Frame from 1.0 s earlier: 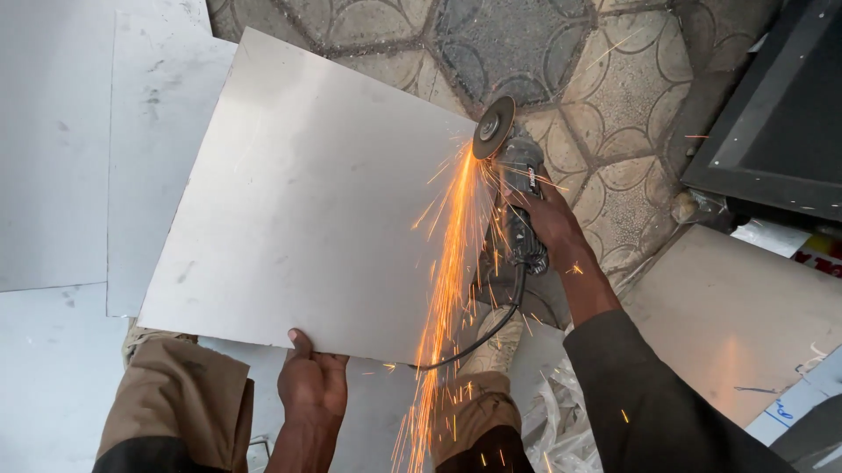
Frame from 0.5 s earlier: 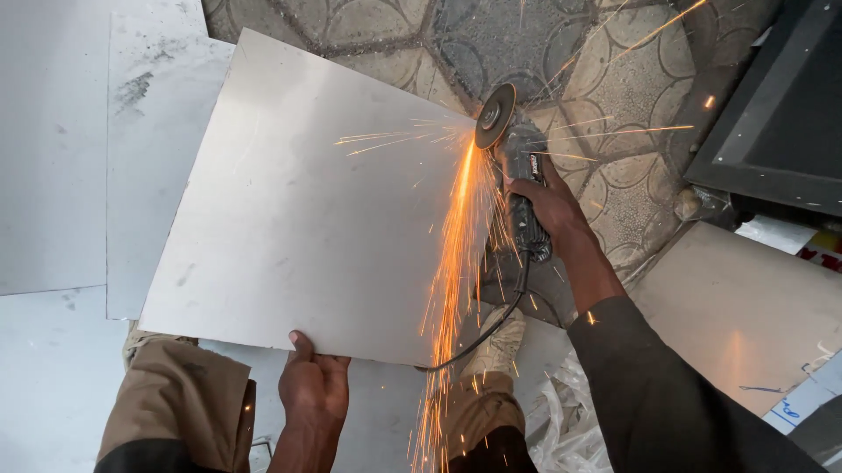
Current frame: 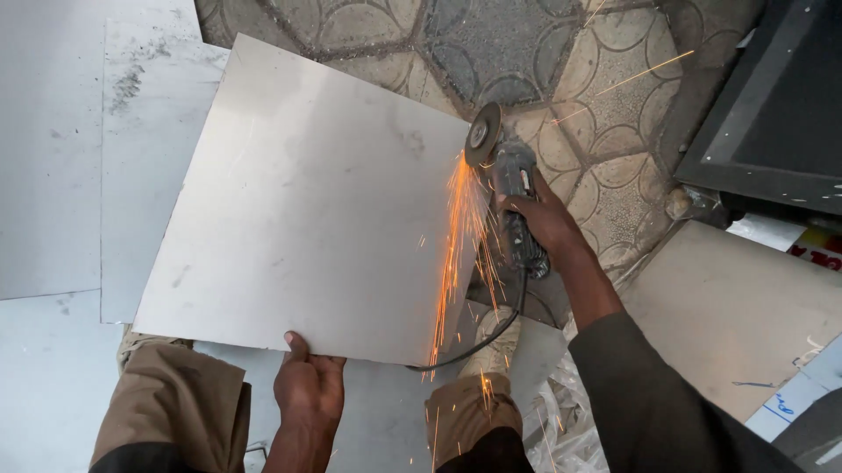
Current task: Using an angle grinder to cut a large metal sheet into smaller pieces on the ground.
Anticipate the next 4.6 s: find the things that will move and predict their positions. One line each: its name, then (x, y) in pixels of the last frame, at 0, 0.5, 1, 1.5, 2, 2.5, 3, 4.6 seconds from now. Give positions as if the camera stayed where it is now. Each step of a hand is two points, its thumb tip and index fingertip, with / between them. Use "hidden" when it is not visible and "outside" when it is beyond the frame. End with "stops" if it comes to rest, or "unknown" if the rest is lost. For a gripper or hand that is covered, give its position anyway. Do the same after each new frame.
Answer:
corded angle grinder: (513, 191) (504, 209) (504, 207) (503, 198) (507, 189) (531, 240) (519, 379) (531, 361)
square silver metal sheet: (311, 208) (309, 208) (312, 209) (311, 208) (316, 209) (328, 203) (375, 101) (307, 239)
square gray metal sheet: (151, 158) (151, 158) (151, 158) (151, 158) (151, 158) (151, 158) (151, 158) (192, 257)
left hand: (324, 311)/(332, 302) (325, 314)/(333, 306) (330, 312)/(338, 304) (332, 309)/(338, 300) (337, 306)/(343, 299) (359, 303)/(362, 296) (410, 259)/(385, 225) (315, 333)/(315, 343)
right hand: (540, 176)/(530, 193) (532, 194)/(518, 209) (538, 188)/(520, 202) (536, 181)/(516, 193) (543, 176)/(520, 186) (564, 241)/(536, 247) (536, 371)/(511, 371) (540, 364)/(527, 360)

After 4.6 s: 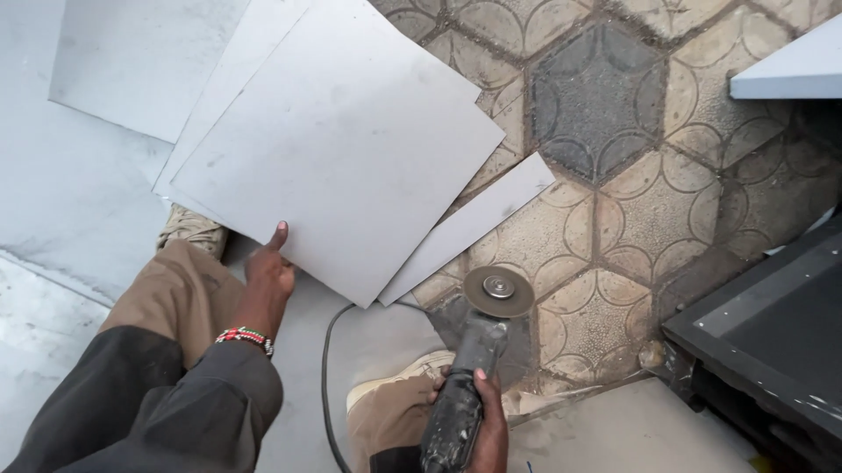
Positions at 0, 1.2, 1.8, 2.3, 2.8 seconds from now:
corded angle grinder: (471, 368) hidden hidden (461, 379) (600, 375)
square silver metal sheet: (339, 151) (565, 79) stops
square gray metal sheet: (243, 79) (455, 12) stops
square silver metal sheet: (145, 55) outside outside (582, 3) (663, 152)
left hand: (285, 226)/(277, 237) (249, 134)/(209, 138) (187, 28)/(184, 28) (472, 97)/(451, 106) outside/(546, 384)

